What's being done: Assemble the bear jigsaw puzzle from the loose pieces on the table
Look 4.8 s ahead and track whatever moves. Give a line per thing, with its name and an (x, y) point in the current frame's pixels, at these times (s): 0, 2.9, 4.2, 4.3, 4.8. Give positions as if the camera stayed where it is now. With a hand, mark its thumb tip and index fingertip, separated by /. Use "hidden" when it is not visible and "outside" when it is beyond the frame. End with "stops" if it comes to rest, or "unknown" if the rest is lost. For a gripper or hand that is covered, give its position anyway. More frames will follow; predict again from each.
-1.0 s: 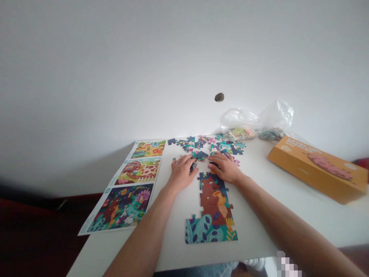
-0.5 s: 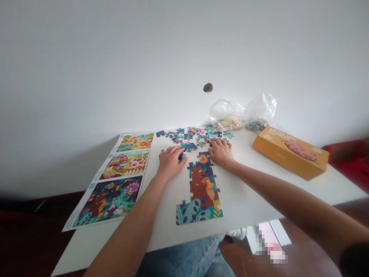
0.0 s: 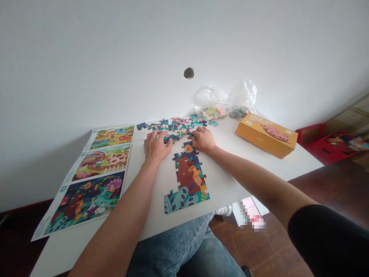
dark blue puzzle piece: hidden (170, 139) (181, 139) (182, 138) (184, 137)
left hand: (170, 139)/(167, 132) (166, 145)/(165, 136) (173, 142)/(174, 131) (173, 143)/(175, 133) (172, 139)/(170, 138)

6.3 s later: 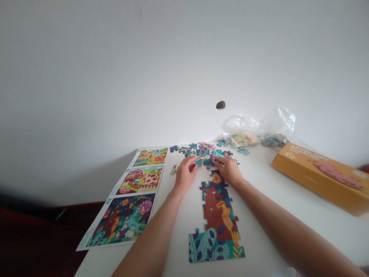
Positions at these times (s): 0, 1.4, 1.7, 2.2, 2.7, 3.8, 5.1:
left hand: (194, 167)/(198, 158) (204, 173)/(206, 167) (201, 170)/(200, 169) (203, 173)/(205, 166) (203, 174)/(204, 166) (197, 169)/(197, 162) (195, 167)/(190, 156)
right hand: (217, 163)/(213, 158) (217, 164)/(211, 161) (220, 164)/(216, 162) (216, 165)/(215, 163) (225, 163)/(221, 158) (211, 167)/(208, 162) (214, 166)/(214, 161)

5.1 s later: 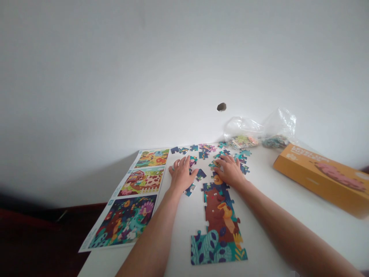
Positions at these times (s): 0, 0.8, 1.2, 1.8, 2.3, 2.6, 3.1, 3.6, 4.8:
turquoise and magenta puzzle piece: (192, 160) (193, 164) (191, 164) (205, 169) (207, 171) (208, 171) (207, 172) (207, 172) (216, 162)
left hand: (196, 169)/(192, 157) (194, 169)/(193, 165) (191, 164)/(190, 157) (197, 164)/(199, 171) (198, 173)/(199, 174) (183, 165)/(185, 165) (194, 176)/(197, 164) (198, 173)/(193, 162) (193, 169)/(187, 167)
right hand: (215, 168)/(215, 162) (215, 168)/(215, 162) (215, 167)/(215, 162) (211, 167)/(215, 176) (210, 171)/(215, 177) (211, 172)/(214, 177) (211, 172)/(213, 178) (210, 172)/(213, 178) (222, 162)/(221, 165)

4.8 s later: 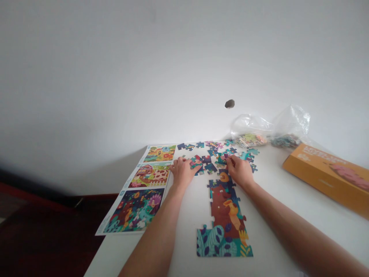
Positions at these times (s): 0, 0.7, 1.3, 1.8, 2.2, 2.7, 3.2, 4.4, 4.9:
left hand: (199, 166)/(193, 164) (195, 160)/(195, 157) (195, 160)/(197, 159) (195, 162)/(198, 158) (201, 169)/(204, 164) (205, 172)/(209, 166) (202, 169)/(203, 161) (200, 168)/(203, 161) (199, 168)/(203, 161)
right hand: (228, 160)/(227, 163) (225, 162)/(226, 165) (225, 162)/(225, 165) (225, 161)/(226, 165) (225, 163)/(225, 165) (238, 160)/(234, 155) (241, 159)/(239, 154) (236, 159)/(237, 157) (238, 159)/(240, 153)

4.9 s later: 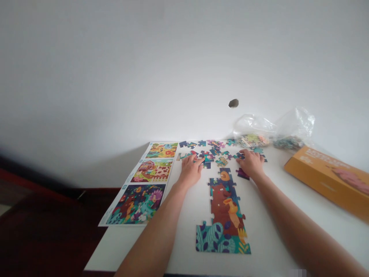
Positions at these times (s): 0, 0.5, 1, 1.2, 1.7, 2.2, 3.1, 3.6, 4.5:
left hand: (200, 166)/(204, 159) (193, 170)/(204, 160) (199, 164)/(202, 161) (198, 163)/(200, 164) (191, 164)/(188, 158) (195, 163)/(193, 155) (199, 164)/(194, 164) (199, 164)/(197, 162) (199, 165)/(202, 162)
right hand: (239, 158)/(241, 153) (233, 161)/(229, 159) (228, 163)/(226, 161) (230, 162)/(228, 161) (230, 162)/(229, 160) (230, 162)/(229, 160) (234, 156)/(241, 151) (230, 159)/(234, 156) (240, 157)/(237, 156)

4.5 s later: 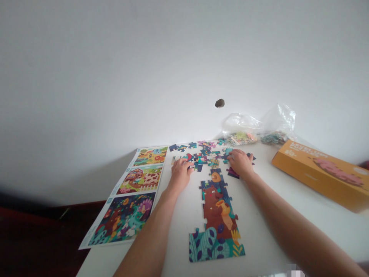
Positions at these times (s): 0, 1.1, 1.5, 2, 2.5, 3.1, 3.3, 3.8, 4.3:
teal leaf-patterned puzzle piece: hidden (247, 157) (244, 155) (246, 148) hidden hidden hidden (253, 157) (253, 157)
left hand: (191, 168)/(193, 165) (195, 171)/(196, 164) (185, 174)/(196, 164) (184, 175)/(196, 164) (183, 175)/(195, 164) (184, 174)/(196, 164) (192, 171)/(202, 166) (205, 183)/(213, 179) (209, 185)/(215, 182)
right hand: (230, 156)/(228, 156) (245, 155)/(247, 152) (239, 157)/(246, 153) (247, 152)/(250, 150) (240, 157)/(246, 151) (235, 168)/(239, 160) (236, 168)/(236, 161) (234, 166)/(229, 161) (229, 163)/(222, 160)

